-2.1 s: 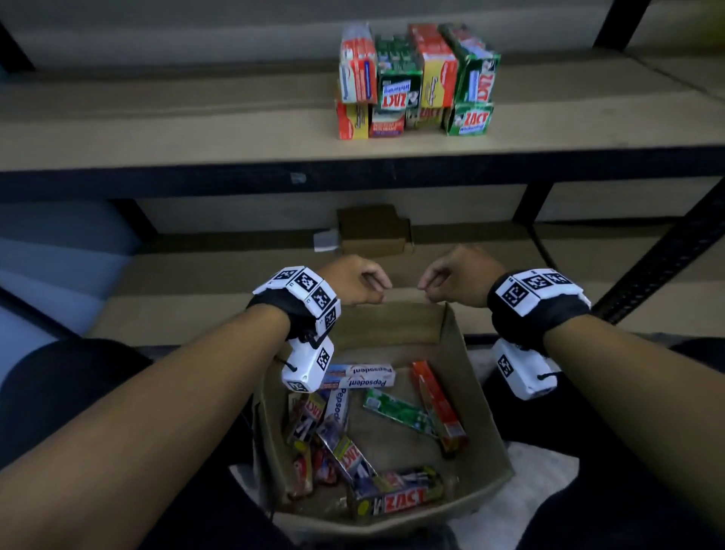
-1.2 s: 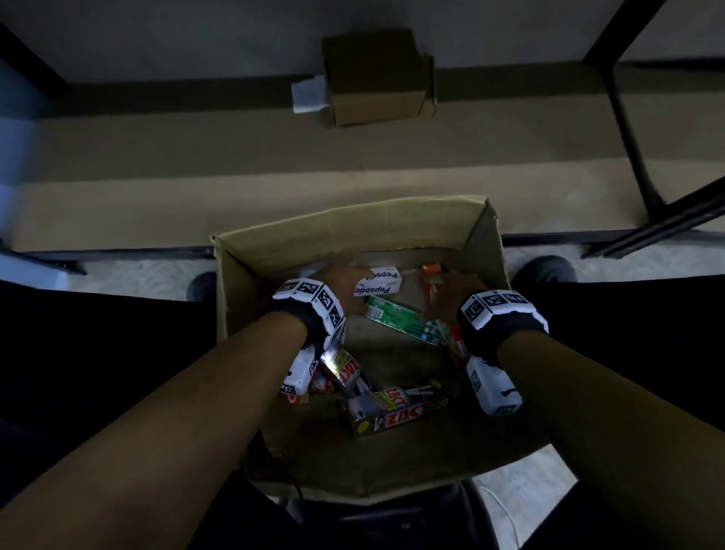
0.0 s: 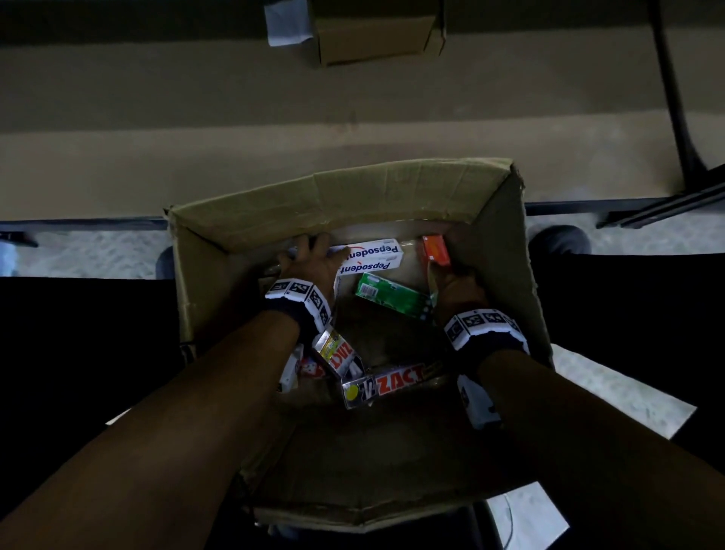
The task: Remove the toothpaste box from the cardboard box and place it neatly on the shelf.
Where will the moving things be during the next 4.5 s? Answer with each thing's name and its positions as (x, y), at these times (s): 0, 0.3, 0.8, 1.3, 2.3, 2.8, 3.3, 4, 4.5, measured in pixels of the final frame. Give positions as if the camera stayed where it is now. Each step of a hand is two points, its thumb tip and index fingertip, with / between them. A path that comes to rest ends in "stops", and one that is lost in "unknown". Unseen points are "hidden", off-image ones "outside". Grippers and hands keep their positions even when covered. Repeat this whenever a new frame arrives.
white Pepsodent toothpaste box: (353, 257) (357, 264) (369, 277) (360, 295) (141, 326) hidden hidden hidden hidden
red and yellow Colgate toothpaste box: (437, 268) (435, 268) (427, 281) (426, 306) (578, 297) hidden hidden hidden hidden
left hand: (335, 287)/(346, 250) (344, 291)/(352, 249) (359, 299)/(365, 266) (353, 310)/(359, 274) (190, 304)/(218, 185) unknown
right hand: (443, 285)/(438, 263) (434, 295)/(433, 274) (422, 273)/(430, 284) (421, 308)/(426, 292) (604, 336)/(596, 259) unknown

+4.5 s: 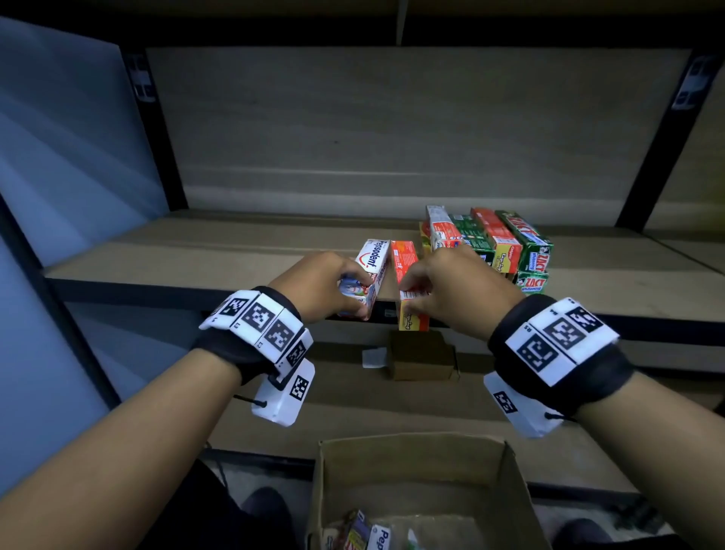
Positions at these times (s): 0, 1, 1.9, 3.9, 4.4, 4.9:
white Pepsodent toothpaste box: (366, 273) (384, 246) (395, 260) stops
red and yellow Colgate toothpaste box: (408, 285) (405, 232) (420, 264) stops
left hand: (366, 312)/(372, 282) (390, 275)/(393, 257) (407, 298)/(409, 281) unknown
right hand: (403, 305)/(398, 288) (410, 262)/(406, 252) (449, 311)/(452, 307) unknown

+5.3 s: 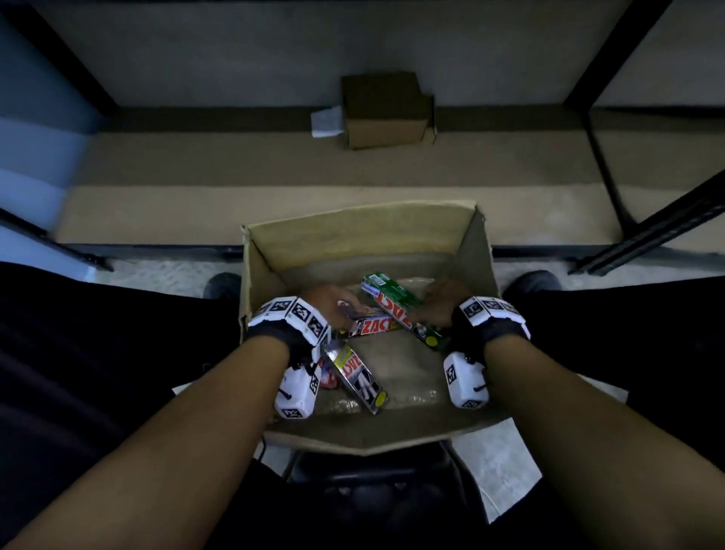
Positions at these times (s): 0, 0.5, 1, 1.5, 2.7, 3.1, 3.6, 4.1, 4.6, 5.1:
black Zact Smokers toothpaste box: (374, 322) (365, 257) (297, 158) outside outside outside outside outside outside outside
green Zact toothpaste box: (403, 310) (421, 250) (428, 110) hidden outside outside outside outside outside outside
left hand: (357, 326)/(358, 312) (340, 261)/(354, 244) (232, 195)/(247, 133) unknown
right hand: (400, 314)/(428, 305) (429, 254)/(435, 239) (461, 137)/(449, 96) unknown

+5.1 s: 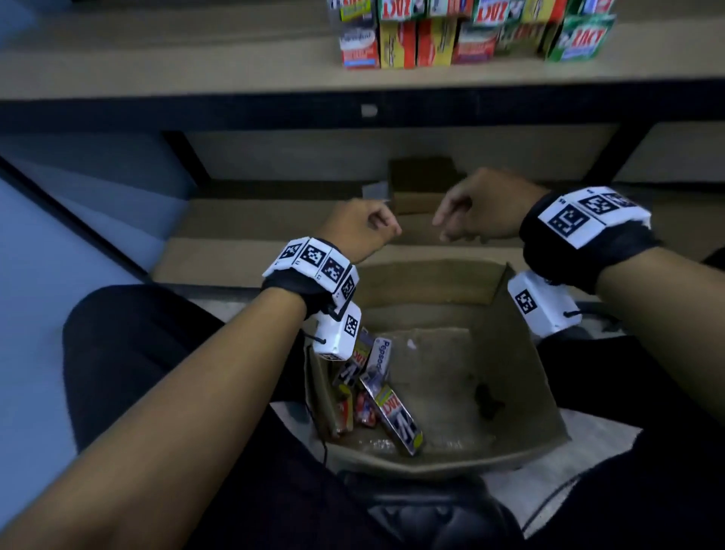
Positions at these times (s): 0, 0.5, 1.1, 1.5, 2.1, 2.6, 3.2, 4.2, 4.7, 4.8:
black Zact Smokers toothpaste box: (355, 358) (355, 358) (355, 358) (357, 356) (361, 351) (372, 347) (375, 316) (325, 112) outside outside
black Zact Smokers toothpaste box: (392, 414) (392, 414) (392, 414) (392, 406) (392, 395) (418, 367) (425, 327) (396, 126) outside outside
left hand: (396, 228)/(396, 230) (384, 323)/(377, 319) (369, 358)/(361, 336) unknown
right hand: (442, 237)/(438, 230) (433, 328)/(433, 322) (391, 372)/(392, 364) unknown

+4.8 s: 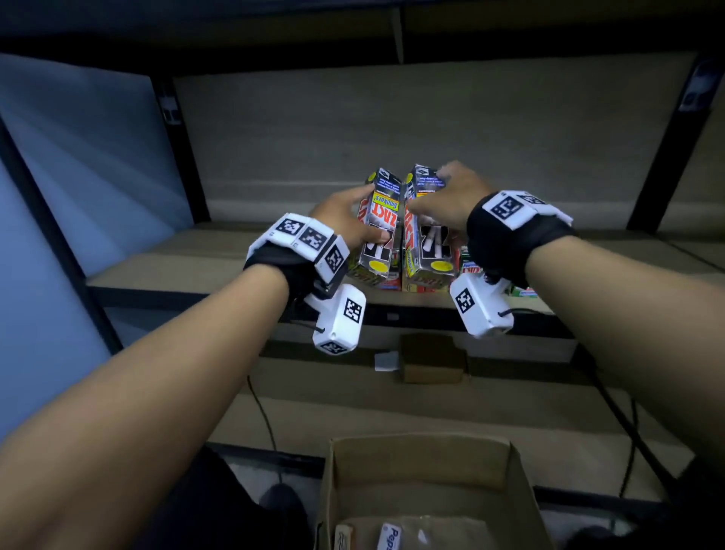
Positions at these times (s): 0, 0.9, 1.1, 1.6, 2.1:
left hand: (386, 237)/(382, 184) (394, 215)/(383, 217) (394, 218)/(386, 219) (390, 218)/(378, 218) (409, 293)/(400, 293)
right hand: (403, 204)/(428, 181) (406, 209)/(416, 215) (398, 210)/(421, 215) (433, 215)/(445, 220) (455, 296)/(461, 307)

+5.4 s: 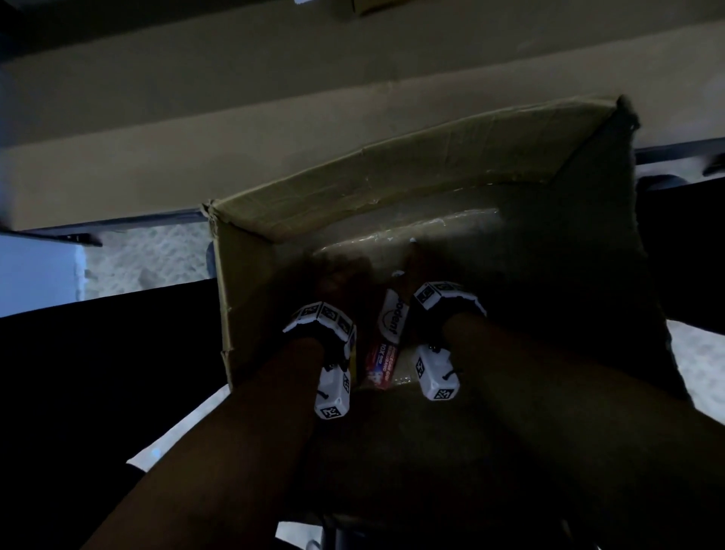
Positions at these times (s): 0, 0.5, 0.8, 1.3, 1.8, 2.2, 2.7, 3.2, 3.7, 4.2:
red and yellow Colgate toothpaste box: (352, 354) (361, 340) (367, 329) (382, 306) (383, 293) hidden hidden hidden hidden hidden
white Pepsodent toothpaste box: (389, 331) (401, 317) (408, 309) (464, 416) hidden hidden hidden hidden hidden hidden

